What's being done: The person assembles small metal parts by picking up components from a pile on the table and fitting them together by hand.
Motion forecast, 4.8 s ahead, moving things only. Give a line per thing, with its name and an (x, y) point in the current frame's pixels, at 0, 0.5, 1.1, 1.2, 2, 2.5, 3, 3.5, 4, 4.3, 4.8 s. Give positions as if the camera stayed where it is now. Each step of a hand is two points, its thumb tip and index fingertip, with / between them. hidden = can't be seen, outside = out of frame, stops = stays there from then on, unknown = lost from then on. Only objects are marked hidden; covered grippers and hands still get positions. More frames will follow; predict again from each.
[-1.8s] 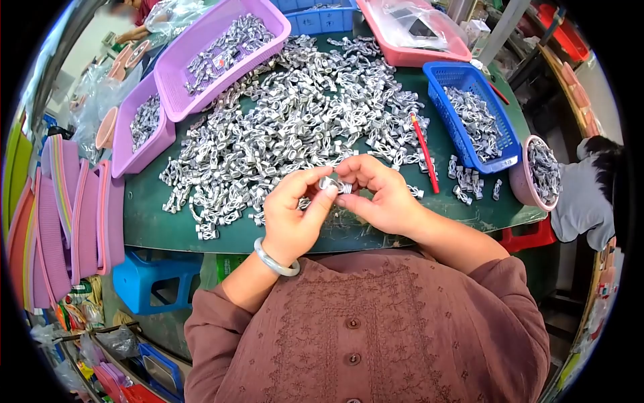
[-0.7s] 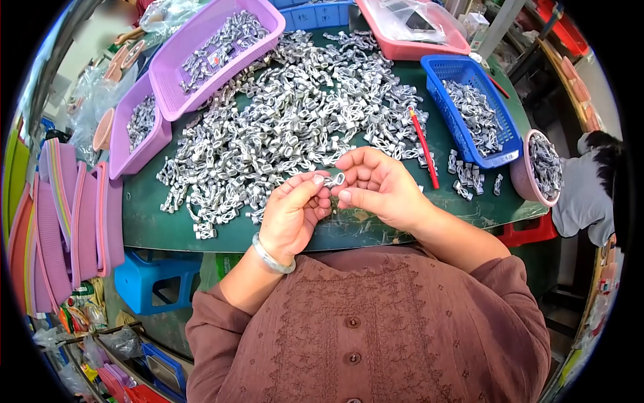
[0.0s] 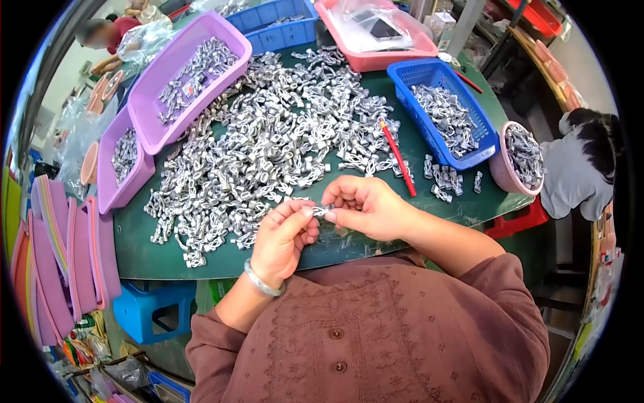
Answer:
small silver metal part: hidden hidden hidden (316, 159) (315, 196) (309, 196) (308, 194) (266, 215) hidden hidden hidden
small silver metal part: hidden hidden hidden hidden hidden hidden hidden hidden (292, 184) (307, 193) hidden
left hand: (306, 209)/(311, 205) (182, 106)/(191, 111) (291, 178)/(287, 160) (299, 182)/(292, 159) (293, 182)/(300, 185) (298, 183)/(306, 187) (291, 189)/(303, 175) (258, 190)/(266, 182) (298, 187)/(298, 174) (307, 201)/(302, 174) (311, 201)/(305, 176)
right hand: (330, 217)/(327, 210) (334, 183)/(333, 170) (322, 150)/(324, 139) (325, 163)/(318, 156) (329, 191)/(316, 182) (327, 190)/(314, 183) (316, 211)/(310, 178) (320, 179)/(316, 175) (309, 197)/(310, 188) (317, 198)/(315, 185) (318, 200)/(317, 188)

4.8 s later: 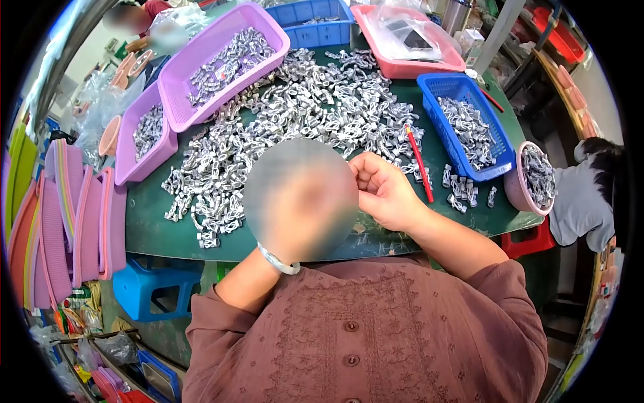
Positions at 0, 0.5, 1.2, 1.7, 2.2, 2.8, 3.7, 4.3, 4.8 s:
small silver metal part: hidden hidden hidden hidden (326, 173) (332, 189) (335, 191) (337, 197) (343, 199)
handful of silver metal parts: hidden hidden hidden (303, 194) (304, 191) (310, 198) (316, 207) (312, 207) (320, 215)
left hand: (339, 191)/(337, 166) (336, 178)/(348, 183) (325, 183)/(337, 169) (291, 175)/(306, 169) (329, 194)/(322, 172) (334, 194)/(333, 186) (325, 181)/(331, 194) (339, 206)/(336, 190) (344, 209)/(341, 196)
right hand: (345, 192)/(345, 180) (352, 187)/(342, 181) (340, 200)/(343, 179) (349, 171)/(347, 159) (338, 181)/(343, 168) (345, 202)/(345, 183) (353, 188)/(343, 179) (350, 208)/(346, 192) (353, 212)/(346, 198)

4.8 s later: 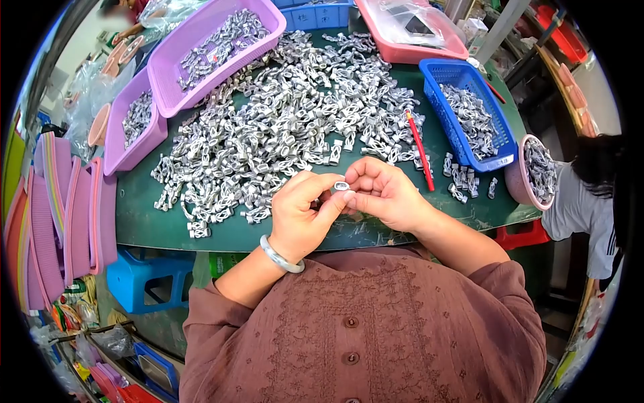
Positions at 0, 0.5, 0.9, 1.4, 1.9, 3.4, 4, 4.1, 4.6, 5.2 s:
left hand: (342, 197)/(339, 183) (347, 195)/(340, 183) (349, 193)/(341, 184) (347, 196)/(342, 183) (350, 198)/(342, 185) (309, 177)/(314, 162) (338, 187)/(340, 171) (338, 188)/(339, 172) (326, 165)/(334, 177) (323, 164)/(330, 174)
right hand: (352, 201)/(345, 185) (350, 199)/(346, 185) (352, 201)/(348, 187) (356, 205)/(352, 187) (357, 207)/(356, 187) (341, 166)/(343, 157) (349, 195)/(350, 182) (348, 190)/(350, 178) (361, 178)/(351, 176) (361, 181)/(351, 178)

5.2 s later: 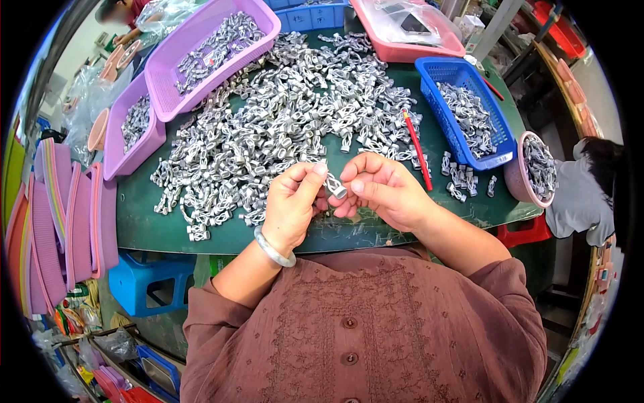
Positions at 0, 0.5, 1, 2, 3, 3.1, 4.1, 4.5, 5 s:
small silver metal part: (334, 184) (334, 178) (322, 178) hidden hidden hidden hidden hidden hidden
small silver metal part: hidden hidden hidden (328, 167) (325, 185) (325, 186) (326, 185) (311, 184) hidden
handful of silver metal parts: (315, 205) (315, 202) (312, 200) (295, 204) (301, 199) (301, 199) (309, 205) (303, 200) (213, 51)
left hand: (319, 166)/(326, 176) (315, 167)/(331, 170) (307, 165)/(325, 171) (301, 174)/(301, 162) (328, 193)/(329, 174) (327, 193)/(328, 175) (310, 169)/(324, 165) (289, 165)/(311, 168) (197, 29)/(215, 30)
right hand: (356, 183)/(346, 179) (347, 190)/(347, 168) (348, 186)/(343, 169) (338, 174)/(342, 168) (342, 196)/(344, 177) (341, 197)/(344, 177) (340, 190)/(336, 176) (329, 196)/(332, 173) (341, 182)/(342, 172)

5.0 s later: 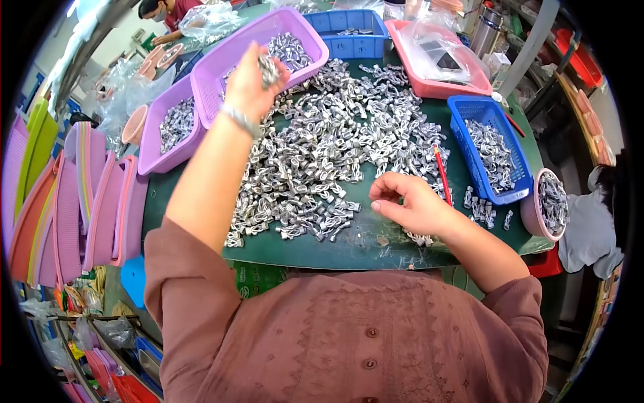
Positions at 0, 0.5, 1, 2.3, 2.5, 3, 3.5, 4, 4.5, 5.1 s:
pile of silver metal parts: (322, 153) (322, 153) (303, 158) (322, 158) (323, 158) (329, 155) stops
small silver metal part: hidden hidden hidden hidden hidden hidden (246, 137) (234, 117) hidden hidden
left hand: (254, 47)/(270, 51) (190, 174)/(186, 169) (237, 183)/(211, 162) (289, 253)/(267, 213) (302, 246)/(281, 207) (264, 190)/(256, 186) (246, 142)/(248, 134) (234, 130)/(231, 124) (271, 150)/(274, 130) (271, 171)/(266, 163)
right hand: (377, 207)/(378, 198) (328, 164)/(320, 152) (295, 178)/(279, 155) (318, 249)/(302, 242) (338, 240)/(328, 234) (358, 208)/(351, 201) (364, 205)/(361, 197) (366, 204)/(361, 196) (327, 170)/(331, 166) (296, 154)/(292, 150)

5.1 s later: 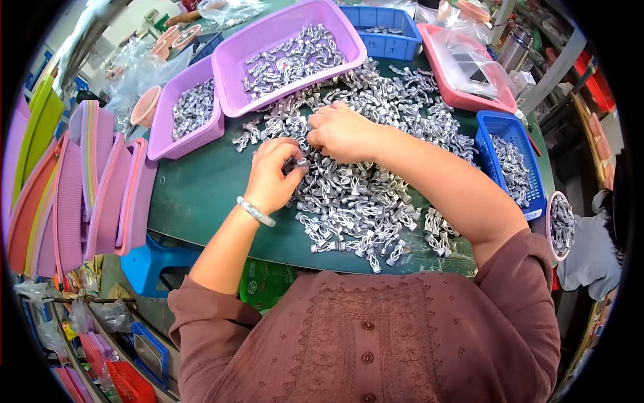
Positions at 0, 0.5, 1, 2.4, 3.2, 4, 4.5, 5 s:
small silver metal part: (301, 161) (306, 171) (314, 177) (388, 209) (398, 209) (358, 224) (360, 224) hidden
left hand: (302, 169)/(297, 160) (304, 177)/(302, 167) (311, 181)/(311, 175) (376, 206)/(385, 197) (386, 214)/(388, 195) (360, 206)/(370, 191) (383, 228)/(383, 211) (403, 242)/(407, 223)
right hand: (327, 153)/(324, 148) (318, 105)/(324, 101) (370, 121)/(362, 113) (406, 223)/(400, 195) (418, 210)/(408, 209) (405, 236)/(399, 228) (405, 231)/(406, 225) (407, 230)/(414, 217)

